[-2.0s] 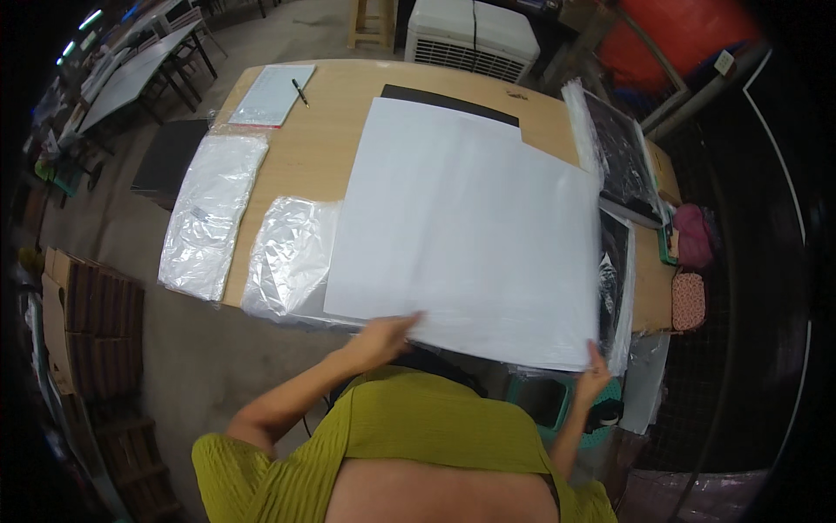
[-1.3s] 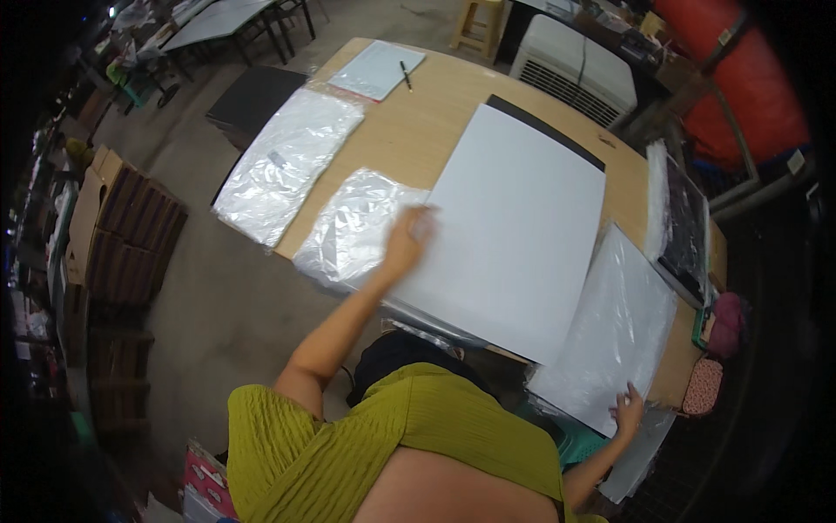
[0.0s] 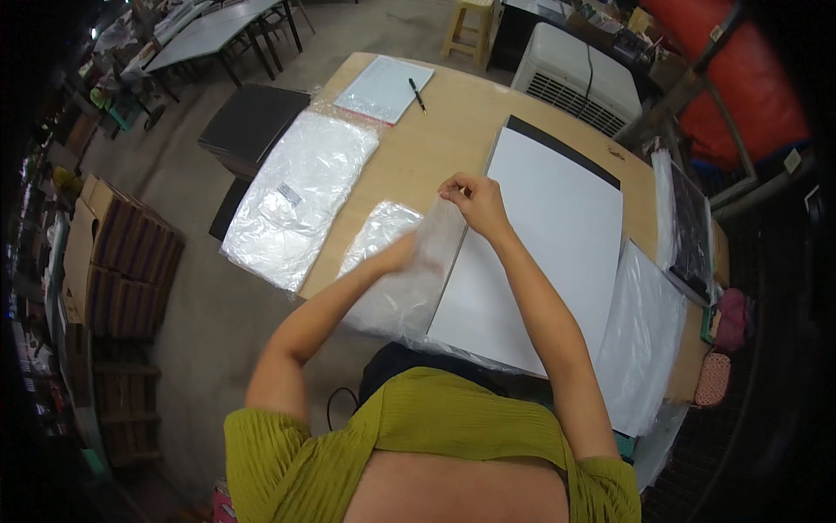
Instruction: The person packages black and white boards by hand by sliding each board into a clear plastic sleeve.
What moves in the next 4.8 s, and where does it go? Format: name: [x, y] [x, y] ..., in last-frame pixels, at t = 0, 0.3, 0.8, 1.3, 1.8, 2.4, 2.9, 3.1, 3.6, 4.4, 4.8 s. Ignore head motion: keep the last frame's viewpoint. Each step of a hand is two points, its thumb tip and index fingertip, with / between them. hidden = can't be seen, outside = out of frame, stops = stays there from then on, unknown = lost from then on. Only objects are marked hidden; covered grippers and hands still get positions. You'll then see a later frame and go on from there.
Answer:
clear plastic sleeve: [411, 281] [398, 282] [401, 282] [400, 302] [401, 280] [391, 300] [484, 330] [507, 332] [525, 368] [520, 341] [516, 356]
black and white board: [536, 255] [536, 255] [536, 255] [536, 255] [536, 255] [536, 255] [536, 255] [536, 255] [536, 255] [536, 255] [561, 287]
left hand: [410, 260]/[411, 234] [350, 263]/[355, 232] [389, 252]/[384, 224] [429, 223]/[415, 198] [422, 209]/[416, 190] [407, 267]/[389, 278] [389, 315]/[399, 293] [371, 328]/[380, 320] [478, 368]/[478, 368] [441, 287]/[436, 272] [435, 332]/[433, 294]
right hand: [438, 191]/[436, 188] [444, 188]/[441, 184] [445, 184]/[441, 188] [418, 185]/[414, 182] [436, 212]/[437, 204] [440, 285]/[441, 282] [618, 281]/[609, 266] [618, 350]/[600, 344] [633, 468]/[621, 466] [615, 360]/[613, 361] [599, 368]/[600, 357]

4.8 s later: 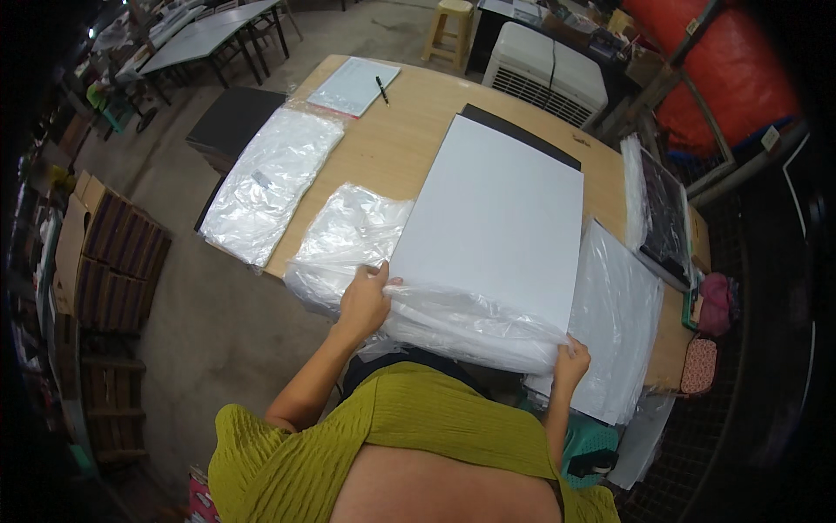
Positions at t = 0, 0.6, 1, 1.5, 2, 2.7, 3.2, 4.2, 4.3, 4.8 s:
clear plastic sleeve: [470, 327] [483, 338] [668, 212] [568, 138] [489, 251] [614, 330] [598, 331] [591, 302] stops
black and white board: [492, 235] [499, 292] [588, 189] [513, 241] [489, 262] [615, 330] [599, 331] [591, 302] stops
left hand: [384, 295]/[384, 259] [394, 261]/[421, 204] [408, 18]/outside [435, 191]/[414, 81] [336, 307]/[356, 266] [525, 403]/[557, 383] [405, 234]/[408, 224] [309, 201]/[307, 196] [315, 194]/[314, 185] [334, 192]/[327, 173]
right hand: [564, 348]/[566, 337] [617, 368]/[619, 347] [758, 281]/[763, 259] [619, 242]/[661, 187] [565, 376]/[566, 342] [635, 426]/[636, 410] [629, 416]/[629, 405] [368, 189]/[368, 182] [368, 190]/[367, 184] [365, 208]/[369, 180]

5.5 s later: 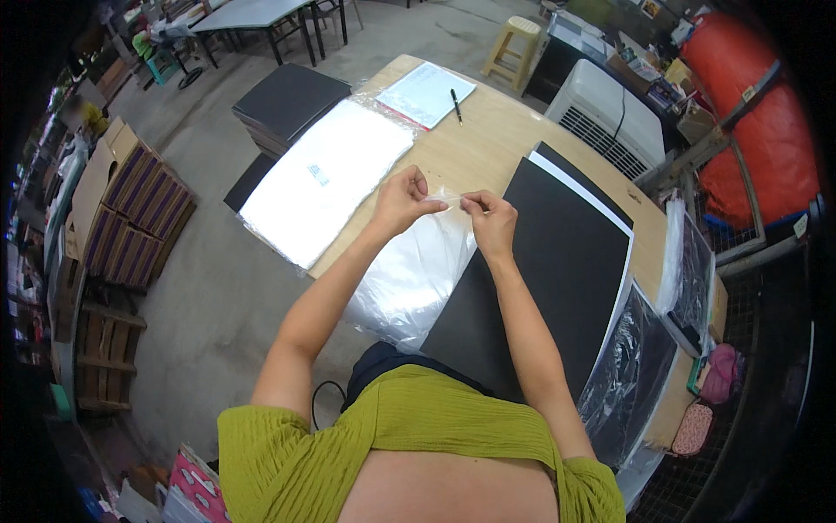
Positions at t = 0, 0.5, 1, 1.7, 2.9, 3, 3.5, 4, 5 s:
clear plastic sleeve: [411, 275] [370, 295] [552, 350] [517, 295] [662, 256] [683, 221] [643, 200] [552, 298] [620, 384]
black and white board: [546, 281] [546, 281] [546, 281] [546, 281] [627, 260] [632, 233] [573, 288] [527, 333] [620, 384]
left hand: [440, 206]/[426, 195] [331, 246]/[340, 267] [423, 292]/[430, 296] [472, 239]/[478, 244] [603, 215]/[600, 141] [608, 165]/[606, 111] [549, 245]/[558, 145] [449, 291]/[469, 264] [559, 451]/[577, 431]
right hand: [466, 200]/[466, 198] [484, 356]/[456, 364] [654, 338]/[642, 333] [640, 417]/[635, 416] [713, 386]/[724, 373] [741, 365]/[754, 351] [691, 308]/[719, 282] [598, 409]/[609, 380] [633, 463]/[633, 453]

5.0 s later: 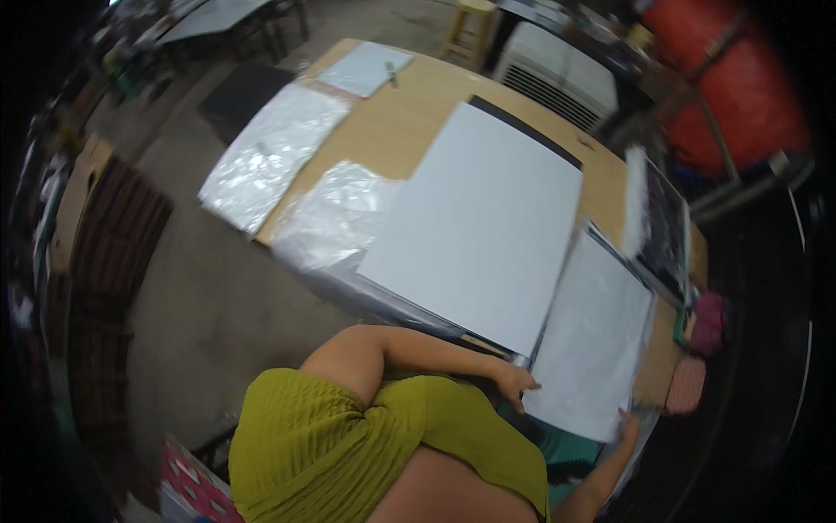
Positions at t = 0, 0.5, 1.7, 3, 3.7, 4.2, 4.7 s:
clear plastic sleeve: [333, 225] [344, 230] [332, 234] [326, 224] [341, 215] [328, 211] [317, 215]
left hand: [521, 404]/[541, 382] [293, 208]/[286, 207] [336, 206]/[333, 177] [299, 168]/[290, 162] [306, 202]/[316, 195] [339, 127]/[333, 113] [332, 131]/[329, 159]
right hand: [621, 423]/[619, 412] [563, 285]/[565, 265] [349, 243]/[355, 236] [319, 164]/[319, 152] [357, 120]/[360, 120] [355, 126]/[359, 129] [359, 166]/[350, 188]

